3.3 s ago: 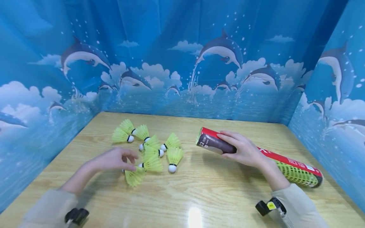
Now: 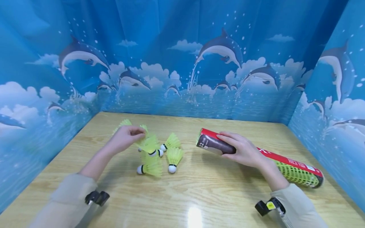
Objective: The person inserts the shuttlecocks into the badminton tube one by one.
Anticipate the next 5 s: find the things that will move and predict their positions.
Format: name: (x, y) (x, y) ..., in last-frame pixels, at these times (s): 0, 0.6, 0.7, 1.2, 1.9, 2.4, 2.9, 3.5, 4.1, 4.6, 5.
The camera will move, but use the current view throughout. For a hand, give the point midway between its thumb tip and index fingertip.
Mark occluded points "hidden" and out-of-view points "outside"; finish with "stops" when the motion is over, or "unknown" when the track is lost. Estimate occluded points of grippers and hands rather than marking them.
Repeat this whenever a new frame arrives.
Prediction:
yellow shuttlecock: (148, 144) (164, 138) (168, 138) (181, 136) (194, 134) (195, 134) (196, 134) (196, 134) (197, 133) (198, 134) hidden
left hand: (145, 135) (159, 131) (161, 131) (174, 131) (187, 130) (190, 131) (192, 134) (193, 135) stops

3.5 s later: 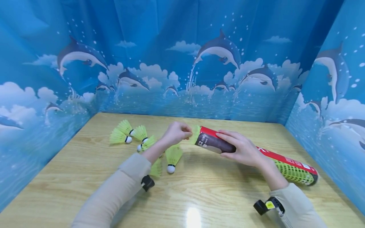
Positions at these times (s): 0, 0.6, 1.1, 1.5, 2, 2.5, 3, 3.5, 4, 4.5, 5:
yellow shuttlecock: (156, 169) (156, 169) (156, 169) (156, 169) (156, 169) (156, 169) (156, 169) (156, 169) (148, 165) (146, 166) (144, 166)
left hand: (191, 135) (194, 136) (195, 135) (194, 134) (181, 134) (165, 135) (153, 147) (154, 157) (154, 161) (151, 160) (149, 160)

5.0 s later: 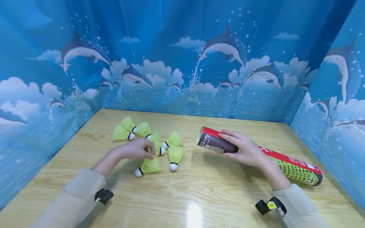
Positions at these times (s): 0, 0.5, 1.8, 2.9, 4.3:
yellow shuttlecock: (148, 167) (153, 164) (162, 148) (174, 134) (195, 133)
left hand: (152, 158) (151, 154) (156, 139) (166, 129) (189, 136)

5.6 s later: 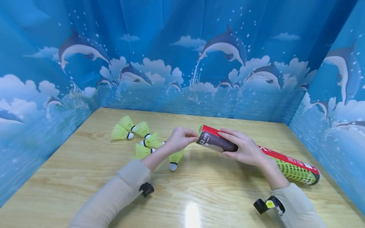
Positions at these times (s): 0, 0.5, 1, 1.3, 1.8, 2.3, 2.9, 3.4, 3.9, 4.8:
yellow shuttlecock: (144, 151) (144, 151) (144, 151) (144, 151) (144, 151) (144, 151) (146, 151) (146, 146) (156, 142) (175, 132)
left hand: (199, 139) (198, 141) (183, 135) (172, 134) (149, 137) (135, 144) (139, 152) (138, 145) (146, 138) (166, 131)

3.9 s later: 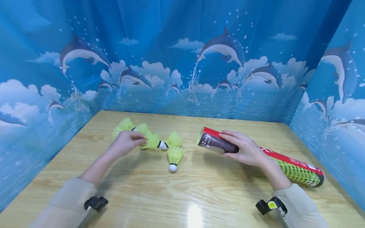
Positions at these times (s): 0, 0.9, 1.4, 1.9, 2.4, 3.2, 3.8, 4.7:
yellow shuttlecock: (153, 142) (172, 132) (182, 133) (188, 134) (192, 135) (193, 134) (193, 133) (196, 132)
left hand: (146, 140) (165, 132) (175, 133) (182, 134) (187, 135) (191, 136) (190, 136) (197, 139)

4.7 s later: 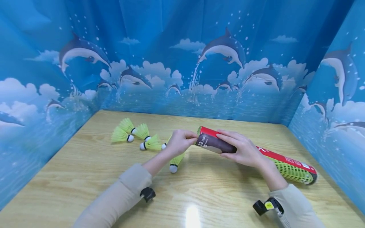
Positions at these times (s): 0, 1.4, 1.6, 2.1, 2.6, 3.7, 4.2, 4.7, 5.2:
yellow shuttlecock: (176, 162) (176, 162) (176, 162) (176, 160) (175, 161) (181, 137) (188, 135) (194, 134) (196, 135)
left hand: (198, 139) (175, 142) (174, 145) (173, 150) (172, 152) (176, 136) (181, 132) (188, 133) (192, 137)

